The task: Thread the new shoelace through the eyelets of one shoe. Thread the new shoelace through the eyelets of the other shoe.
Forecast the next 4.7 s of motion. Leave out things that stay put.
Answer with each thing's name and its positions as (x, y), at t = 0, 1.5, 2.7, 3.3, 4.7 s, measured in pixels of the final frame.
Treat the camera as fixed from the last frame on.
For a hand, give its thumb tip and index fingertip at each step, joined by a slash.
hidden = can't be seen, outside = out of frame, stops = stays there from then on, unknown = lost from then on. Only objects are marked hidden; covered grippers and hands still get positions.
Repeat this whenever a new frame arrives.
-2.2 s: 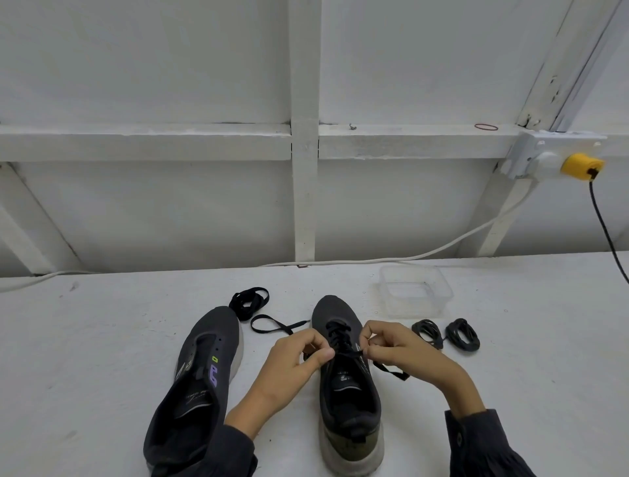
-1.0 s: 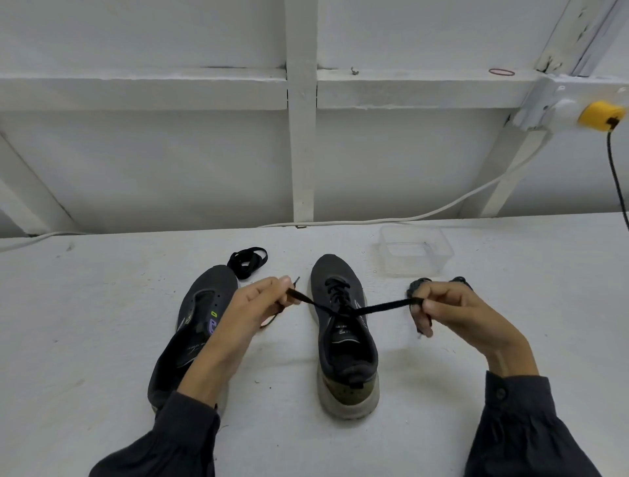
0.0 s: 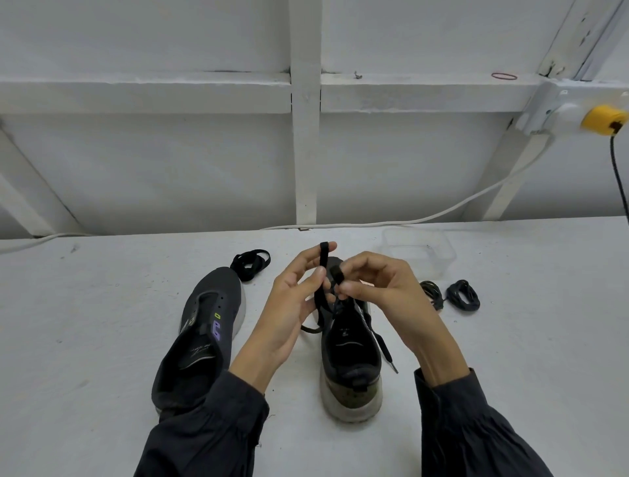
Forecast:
flat black shoelace: (340, 299) (350, 308) (343, 311) (342, 315) (364, 323)
left hand: (325, 269)/(337, 245) (337, 296)/(346, 299) (277, 313)/(281, 311) (283, 322)/(273, 297) (281, 284)/(281, 256)
right hand: (342, 286)/(338, 273) (349, 311)/(353, 317) (394, 313)/(391, 316) (377, 328)/(375, 322) (396, 281)/(403, 253)

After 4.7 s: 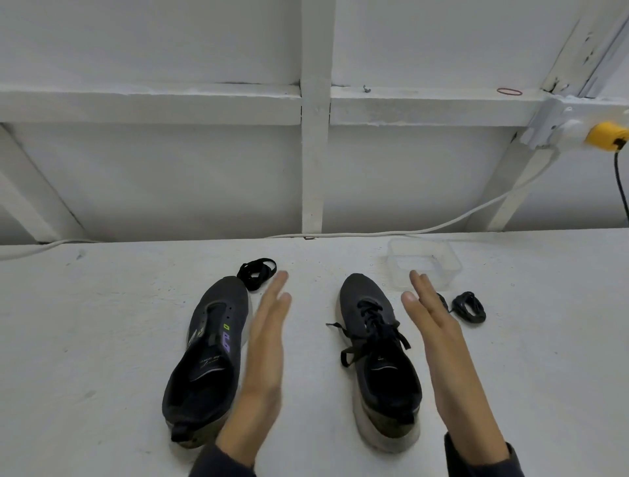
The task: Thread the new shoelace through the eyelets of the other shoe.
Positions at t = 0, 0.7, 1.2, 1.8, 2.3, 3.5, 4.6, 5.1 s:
flat black shoelace: (257, 273) (257, 273) (257, 273) (265, 278) (203, 271) (173, 309) (184, 260) (215, 272)
left hand: (293, 297)/(292, 269) (208, 322)/(200, 302) (209, 324)/(199, 303) (196, 321)/(199, 300) (180, 280)/(187, 265) (132, 271)/(137, 281) (110, 275)/(117, 276) (109, 290)/(108, 287)
right hand: (407, 295)/(414, 267) (209, 320)/(222, 293) (230, 309)/(230, 295) (264, 293)/(269, 285) (211, 261)/(201, 265) (271, 266)/(259, 263) (253, 232)/(248, 234) (311, 224)/(309, 228)

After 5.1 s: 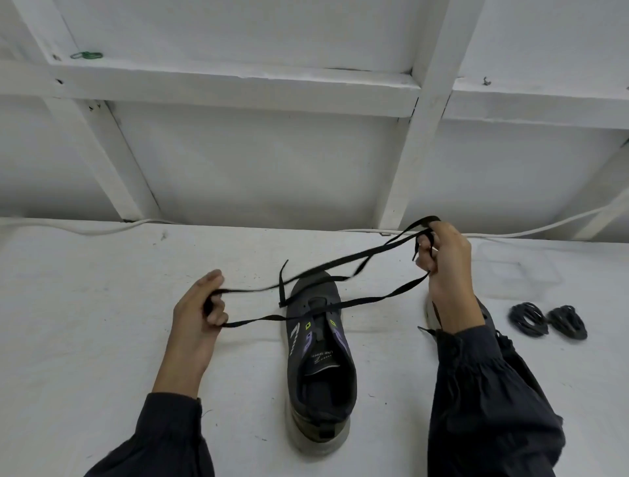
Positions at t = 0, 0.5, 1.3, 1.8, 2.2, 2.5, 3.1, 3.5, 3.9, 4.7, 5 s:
flat black shoelace: (327, 268) (345, 290) (279, 167) (278, 272) (290, 252) (294, 252) (288, 255) stops
left hand: (223, 277)/(223, 275) (283, 299)/(291, 285) (109, 175)/(115, 178) (119, 228)/(119, 229) (210, 265)/(202, 255) (252, 302)/(251, 290) (269, 346)/(276, 343) (277, 308)/(279, 309) (320, 308)/(324, 305) (323, 311)/(327, 305) (313, 299)/(313, 310)
right hand: (427, 225)/(429, 230) (394, 234)/(391, 240) (390, 187)/(391, 167) (424, 219)/(421, 191) (386, 269)/(376, 242) (362, 307)/(355, 300) (356, 301)/(353, 299) (343, 298)/(342, 303) (339, 298)/(338, 302) (325, 305)/(331, 297) (338, 302)/(327, 298)

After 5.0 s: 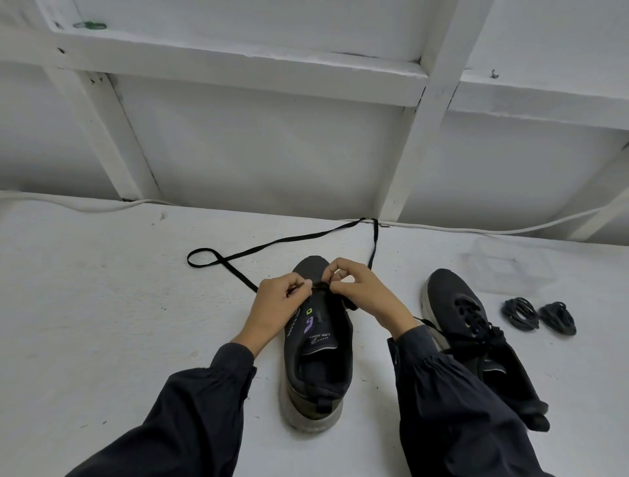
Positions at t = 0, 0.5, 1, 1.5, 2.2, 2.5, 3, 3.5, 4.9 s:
left hand: (310, 284)/(310, 295) (283, 284)/(297, 285) (294, 294)/(294, 290) (295, 288)/(296, 290) (316, 297)/(308, 287) (313, 295)/(316, 282) (299, 286)/(310, 277) (310, 285)/(313, 277) (331, 293)/(330, 266)
right hand: (335, 287)/(325, 283) (312, 299)/(319, 295) (310, 292)/(306, 291) (306, 293)/(304, 289) (312, 290)/(309, 289) (318, 292)/(315, 287) (323, 286)/(315, 282) (323, 272)/(322, 274) (315, 279)/(314, 276)

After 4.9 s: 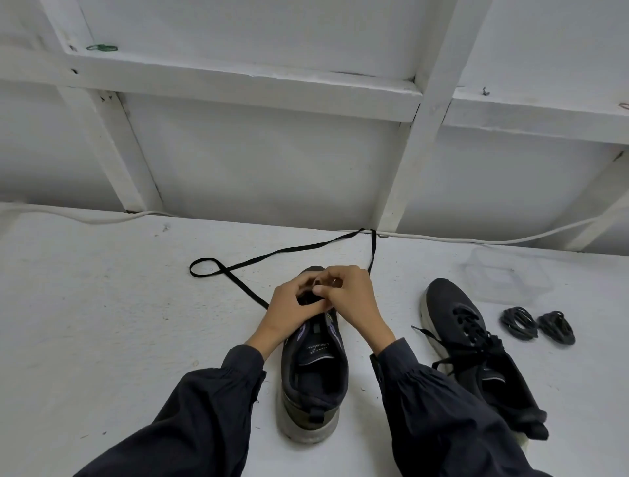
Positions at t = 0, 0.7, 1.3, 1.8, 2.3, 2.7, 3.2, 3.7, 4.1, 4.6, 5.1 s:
flat black shoelace: (289, 250) (319, 236) (306, 245) (318, 245) (320, 230) (321, 256) (325, 254) (345, 233) (353, 229) (335, 271) (326, 261)
left hand: (331, 302)/(330, 275) (331, 300)/(329, 292) (330, 285)/(330, 285) (331, 294)/(331, 293) (333, 290)/(328, 297) (332, 290)/(318, 302) (331, 290)/(319, 303) (332, 290)/(324, 294) (331, 291)/(322, 299) (330, 293)/(331, 285) (331, 293)/(327, 285)
right hand: (315, 288)/(314, 286) (327, 177)/(327, 174) (303, 273)/(314, 285) (320, 218)/(318, 227) (334, 169)/(330, 164) (343, 296)/(338, 284) (347, 251)/(349, 253) (389, 192)/(397, 184) (391, 176)/(400, 169) (361, 251)/(369, 251) (315, 258)/(332, 268)

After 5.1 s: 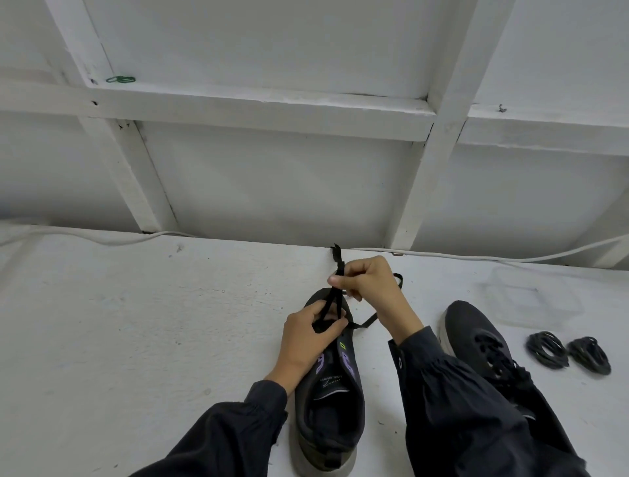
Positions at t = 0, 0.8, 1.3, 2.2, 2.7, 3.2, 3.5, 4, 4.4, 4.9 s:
flat black shoelace: (339, 285) (333, 268) (337, 279) (340, 249) (344, 257) (328, 270) (326, 276) (336, 280) (343, 296) (335, 319)
left hand: (344, 318)/(341, 310) (343, 316)/(340, 312) (348, 317)/(336, 300) (351, 330)/(337, 298) (355, 302)/(353, 282) (269, 306)/(265, 296) (242, 329)/(242, 318) (273, 325)/(284, 318) (233, 332)/(256, 324) (252, 323)/(262, 320)
right hand: (328, 282)/(345, 292) (346, 232)/(353, 243) (324, 287)/(335, 300) (340, 202)/(353, 215) (348, 230)/(343, 220) (406, 321)/(390, 296) (387, 348)/(387, 353) (366, 314)/(357, 306) (396, 349)/(392, 341) (378, 321)/(366, 319)

